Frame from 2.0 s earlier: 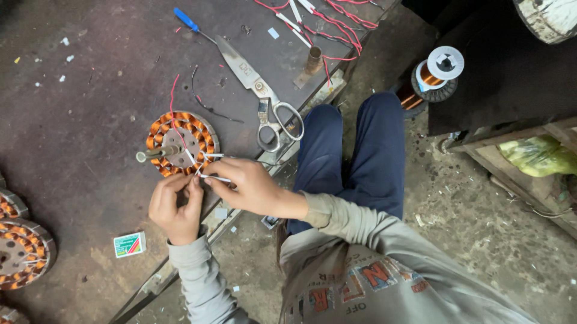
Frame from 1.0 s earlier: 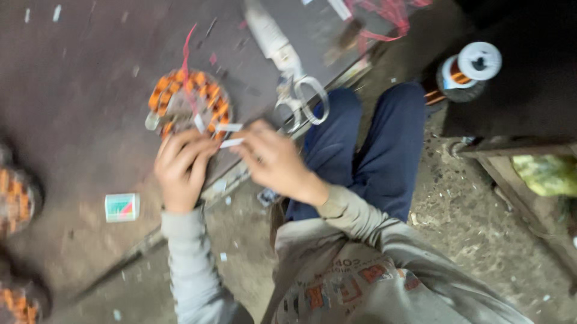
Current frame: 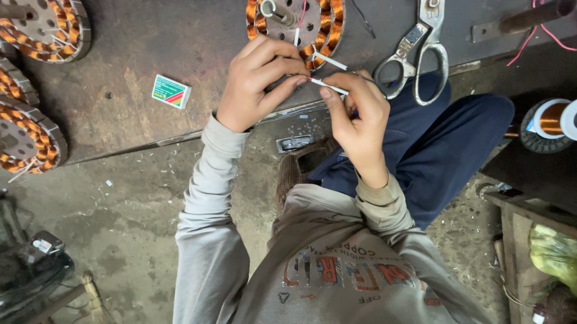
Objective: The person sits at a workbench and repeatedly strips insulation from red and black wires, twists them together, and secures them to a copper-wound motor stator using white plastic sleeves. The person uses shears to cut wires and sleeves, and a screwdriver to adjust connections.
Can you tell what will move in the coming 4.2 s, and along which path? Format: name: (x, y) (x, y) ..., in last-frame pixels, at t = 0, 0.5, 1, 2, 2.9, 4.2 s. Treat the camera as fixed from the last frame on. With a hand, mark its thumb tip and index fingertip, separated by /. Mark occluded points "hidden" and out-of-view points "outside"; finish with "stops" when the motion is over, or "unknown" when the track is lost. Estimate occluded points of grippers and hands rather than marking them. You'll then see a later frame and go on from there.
left hand: (303, 81)/(301, 71) (304, 83)/(302, 71) (299, 77)/(303, 63) (298, 77)/(301, 59) (294, 77)/(298, 63) (302, 80)/(296, 42)
right hand: (325, 88)/(331, 82) (322, 88)/(330, 85) (325, 88)/(334, 93) (318, 90)/(326, 84) (323, 139)/(323, 130) (306, 132)/(283, 110)

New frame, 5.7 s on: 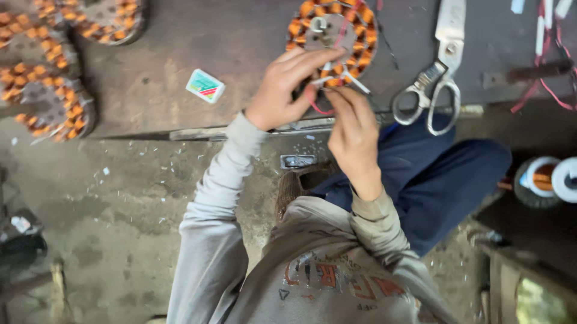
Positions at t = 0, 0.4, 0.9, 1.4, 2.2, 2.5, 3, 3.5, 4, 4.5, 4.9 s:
copper-wound stator with red and black lead wires: (332, 41) (321, 38) (321, 39) (321, 39) (327, 29) (327, 34) (326, 34) (324, 37) (325, 37) (326, 33) (320, 48)
left hand: (312, 87)/(335, 54) (311, 69)/(324, 51) (317, 76)/(333, 58) (315, 75)/(338, 60) (317, 58)/(323, 41) (316, 60)/(324, 42) (317, 66)/(330, 41) (318, 64)/(323, 51) (317, 65)/(331, 44) (313, 56)/(311, 49) (309, 46)/(309, 37)
right hand: (342, 111)/(334, 91) (337, 99)/(336, 90) (331, 91)/(335, 90) (330, 92)/(333, 90) (336, 90)/(335, 76) (334, 93)/(333, 77) (333, 93)/(331, 82) (333, 93)/(332, 85) (338, 93)/(340, 90) (359, 155)/(363, 143) (323, 66)/(323, 46)

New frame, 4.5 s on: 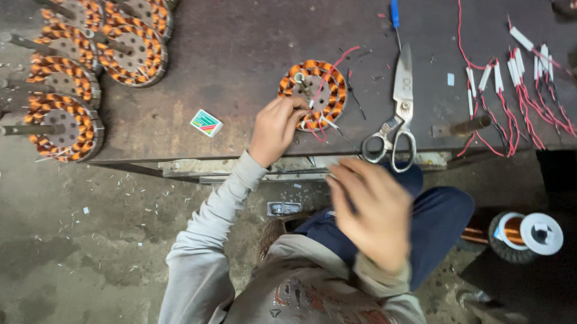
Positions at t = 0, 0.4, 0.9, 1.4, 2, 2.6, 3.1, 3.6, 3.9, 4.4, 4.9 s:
copper-wound stator with red and black lead wires: (312, 95) (306, 104) (304, 108) (306, 105) (310, 109) stops
left hand: (302, 110)/(301, 105) (299, 103)/(299, 96) (304, 144)/(303, 135) (301, 142)/(300, 134) (295, 143)/(292, 135) (297, 139)/(288, 131) (296, 139)/(291, 131) (287, 127)/(283, 122) (286, 126)/(282, 124) (283, 128)/(282, 124) (290, 133)/(287, 126)
right hand: (337, 182)/(339, 170) (309, 116)/(310, 103) (326, 104)/(332, 106) (327, 98)/(335, 100) (344, 84)/(347, 92) (351, 85)/(351, 98) (345, 89)/(347, 96) (333, 100)/(339, 100) (331, 104)/(337, 103) (334, 104)/(339, 102) (335, 99)/(341, 100)

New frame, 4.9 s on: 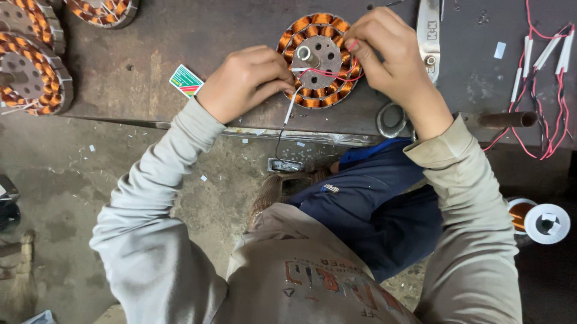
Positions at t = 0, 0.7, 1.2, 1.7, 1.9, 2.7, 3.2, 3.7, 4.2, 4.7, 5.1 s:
copper-wound stator with red and black lead wires: (319, 60) (320, 56) (320, 43) (331, 54) (331, 54) (322, 58) (311, 65) (296, 60) (296, 60) (307, 54) (306, 54)
left hand: (287, 89)/(284, 80) (290, 75)/(284, 67) (295, 62)/(284, 58) (297, 60)/(287, 56) (290, 51)/(286, 47) (303, 72)/(297, 64) (267, 91)/(268, 76) (266, 135)/(269, 115) (276, 155)/(269, 140) (289, 108)/(294, 76) (288, 100)/(294, 79)
right hand: (351, 42)/(359, 44) (380, 14)/(379, 10) (338, 44)/outside (347, 52)/(362, 12) (347, 57)/(360, 20) (344, 61)/(356, 29) (341, 48)/(350, 23) (346, 103)/(375, 73) (284, 149)/(277, 134) (324, 131)/(322, 141) (298, 147)/(293, 160)

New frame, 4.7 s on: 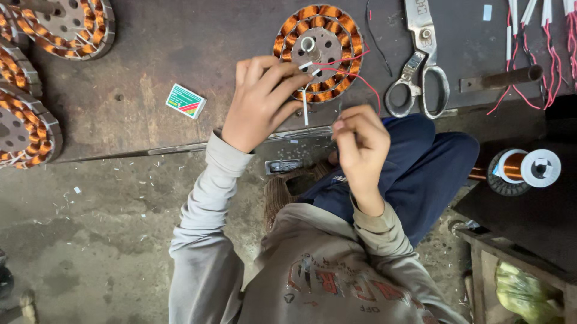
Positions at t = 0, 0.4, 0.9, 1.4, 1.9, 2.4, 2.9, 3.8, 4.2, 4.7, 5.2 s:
copper-wound stator with red and black lead wires: (318, 54) (317, 54) (318, 54) (320, 55) (320, 57) (321, 59) (327, 51) (310, 47) (301, 57) (312, 57) (318, 70)
left hand: (303, 108)/(307, 77) (301, 101)/(306, 80) (302, 103)/(307, 81) (303, 106)/(308, 83) (299, 109)/(310, 74) (298, 92)/(307, 77) (317, 69)/(304, 66) (309, 63)/(299, 61) (294, 48)/(289, 46) (278, 86)/(284, 75) (298, 111)/(293, 95)
right hand: (340, 125)/(339, 135) (316, 145)/(313, 158) (323, 138)/(321, 157) (332, 133)/(336, 151) (323, 126)/(317, 134) (306, 128)/(316, 138) (305, 129)/(311, 127) (318, 99)/(324, 96) (304, 76)/(304, 62) (320, 65)/(329, 60) (337, 54)/(344, 57)

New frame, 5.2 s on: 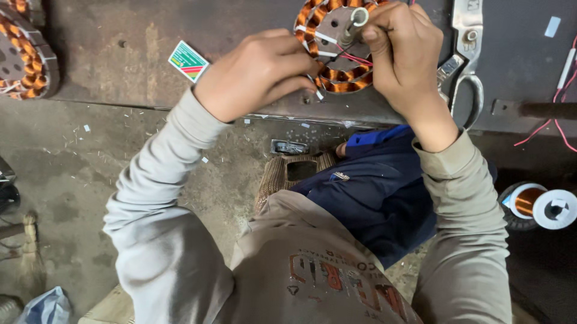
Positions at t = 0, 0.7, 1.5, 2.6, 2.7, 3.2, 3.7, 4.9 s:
copper-wound stator with red and black lead wires: (343, 43) (350, 43) (353, 45) (354, 46) (356, 47) (351, 47) stops
left hand: (310, 89)/(308, 70) (309, 78)/(300, 65) (297, 75)/(293, 59) (293, 67)/(305, 60) (289, 70)/(303, 60) (296, 77)/(301, 62) (288, 74)/(297, 62) (295, 73)/(298, 58)
right hand: (368, 27)/(376, 33) (405, 17)/(390, 25) (414, 26)/(393, 34) (417, 26)/(396, 35) (419, 24)/(397, 34) (413, 23)/(395, 36) (417, 30)/(395, 35) (403, 35)/(388, 43)

